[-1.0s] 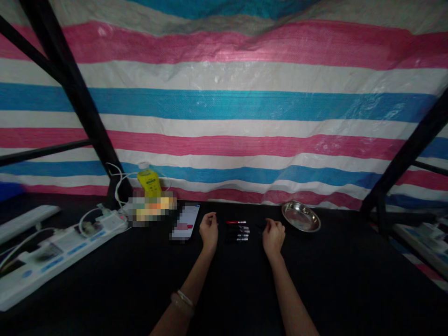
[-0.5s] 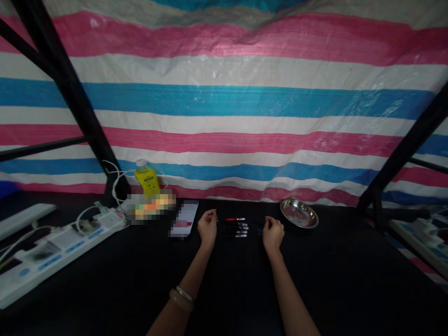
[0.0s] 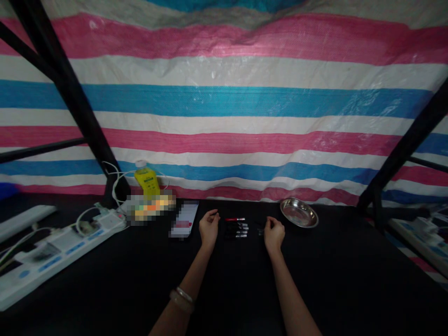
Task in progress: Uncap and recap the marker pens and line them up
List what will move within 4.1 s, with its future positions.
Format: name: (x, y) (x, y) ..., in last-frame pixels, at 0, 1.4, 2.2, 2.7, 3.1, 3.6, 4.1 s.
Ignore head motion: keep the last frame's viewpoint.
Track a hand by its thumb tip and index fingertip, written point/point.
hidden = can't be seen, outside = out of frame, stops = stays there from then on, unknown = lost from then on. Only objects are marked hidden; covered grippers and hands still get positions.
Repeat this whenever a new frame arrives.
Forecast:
left hand: (218, 214)/(217, 211) (250, 237)/(256, 233) (256, 236)/(263, 237) (244, 225)/(250, 218) (246, 226)/(253, 219) (244, 224)/(247, 218) (241, 241)/(236, 234)
right hand: (269, 220)/(267, 218) (269, 218)/(267, 218) (271, 215)/(270, 213) (253, 216)/(252, 215) (255, 215)/(255, 214) (245, 219)/(248, 216) (262, 216)/(266, 216)

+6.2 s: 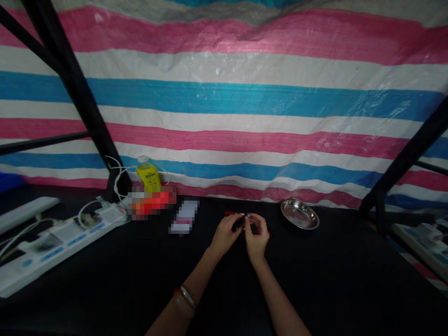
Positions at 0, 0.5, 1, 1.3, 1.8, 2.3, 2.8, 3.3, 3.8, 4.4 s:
left hand: (242, 225)/(244, 217) (240, 224)/(242, 220) (240, 218)/(238, 222) (230, 210)/(230, 218) (243, 232)/(242, 229) (240, 238)/(240, 232) (240, 227)/(239, 225) (258, 238)/(262, 233) (263, 239)/(266, 242) (259, 230)/(264, 230)
right hand: (248, 219)/(251, 215) (256, 216)/(258, 218) (261, 214)/(262, 214) (256, 214)/(255, 215) (250, 220)/(248, 221) (277, 219)/(276, 219) (259, 222)/(261, 222) (271, 217)/(271, 217) (273, 216)/(273, 217) (274, 215)/(275, 215)

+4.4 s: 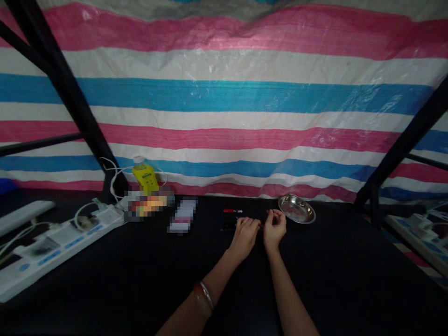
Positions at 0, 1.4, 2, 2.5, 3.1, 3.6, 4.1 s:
black marker pen: hidden hidden hidden (237, 224) (236, 217) (235, 211) (237, 212)
left hand: (257, 226)/(261, 226) (237, 208)/(236, 208) (242, 210)/(240, 212) (237, 222)/(236, 222) (236, 220)/(236, 218) (235, 212)/(236, 207) (233, 214)/(236, 209)
right hand: (272, 211)/(272, 211) (245, 218)/(243, 215) (244, 218)/(242, 215) (251, 214)/(251, 212) (253, 213)/(253, 211) (251, 214)/(251, 212) (250, 214)/(249, 212)

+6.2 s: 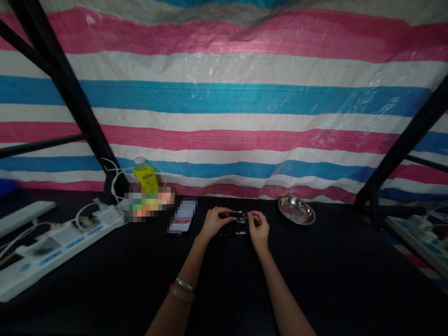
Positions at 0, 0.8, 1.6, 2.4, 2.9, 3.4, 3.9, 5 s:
black marker pen: (237, 216) (233, 227) (233, 229) (233, 229) hidden hidden hidden hidden
left hand: (236, 219)/(234, 213) (229, 231)/(226, 226) (234, 234)/(232, 226) (260, 235)/(263, 238) (251, 221)/(257, 216) (251, 222)/(256, 220) (250, 221)/(254, 217) (238, 223)/(240, 221)
right hand: (250, 214)/(249, 213) (243, 222)/(242, 226) (263, 218)/(262, 220) (268, 225)/(263, 220) (273, 216)/(271, 211) (259, 215)/(260, 214) (258, 215)/(260, 218) (260, 215)/(264, 216)

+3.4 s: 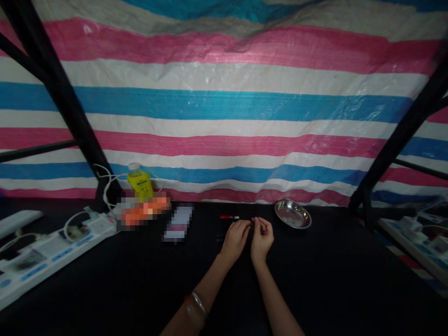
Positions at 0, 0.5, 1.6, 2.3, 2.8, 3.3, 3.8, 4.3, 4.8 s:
left hand: (248, 227)/(253, 225) (248, 226)/(252, 222) (236, 228)/(237, 226) (238, 222)/(238, 222) (245, 226)/(246, 221) (245, 227)/(246, 221) (242, 225)/(244, 218) (237, 222)/(239, 221) (236, 223)/(238, 224)
right hand: (256, 220)/(258, 219) (256, 220)/(257, 223) (258, 220)/(261, 220) (253, 221)/(257, 220) (255, 218)/(260, 217) (252, 219)/(255, 217) (245, 223)/(248, 220) (258, 219)/(261, 220) (258, 220)/(260, 221)

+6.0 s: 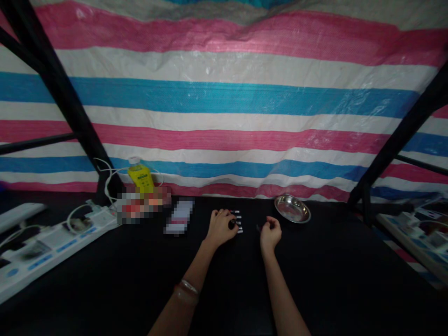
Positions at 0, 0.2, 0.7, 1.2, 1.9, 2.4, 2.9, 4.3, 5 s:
left hand: (238, 226)/(238, 221) (247, 237)/(242, 223) (246, 237)/(243, 224) (251, 235)/(252, 227) (256, 234)/(262, 227) (261, 238)/(265, 239) (258, 238)/(264, 239) (251, 221)/(253, 220) (249, 220)/(253, 219)
right hand: (268, 223)/(267, 218) (266, 222)/(265, 219) (256, 223)/(258, 222) (255, 222)/(254, 224) (269, 214)/(270, 218) (271, 215)/(270, 216) (268, 215)/(266, 214) (258, 214)/(255, 215) (256, 213)/(254, 215)

